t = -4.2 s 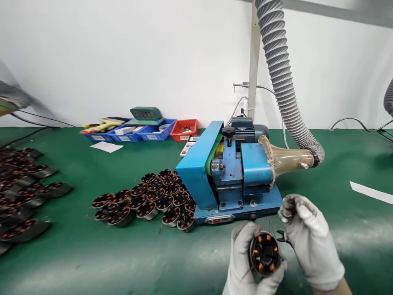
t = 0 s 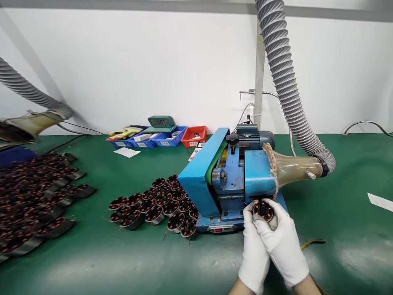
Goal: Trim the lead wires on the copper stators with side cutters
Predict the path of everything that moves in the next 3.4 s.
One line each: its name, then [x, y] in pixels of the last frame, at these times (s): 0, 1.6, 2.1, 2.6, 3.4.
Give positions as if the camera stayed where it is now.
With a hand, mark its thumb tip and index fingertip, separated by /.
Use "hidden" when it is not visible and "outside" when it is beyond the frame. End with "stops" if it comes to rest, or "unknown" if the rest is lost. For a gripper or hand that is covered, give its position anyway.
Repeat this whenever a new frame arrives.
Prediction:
copper-wound stator: [263, 212] [176, 273] hidden hidden hidden
copper-wound stator: [131, 220] [131, 220] [131, 220] [204, 280] [266, 239]
left hand: [252, 203]/[257, 206] [183, 276]/[189, 262] [96, 237]/[84, 232] outside/[191, 263] [266, 240]/[259, 225]

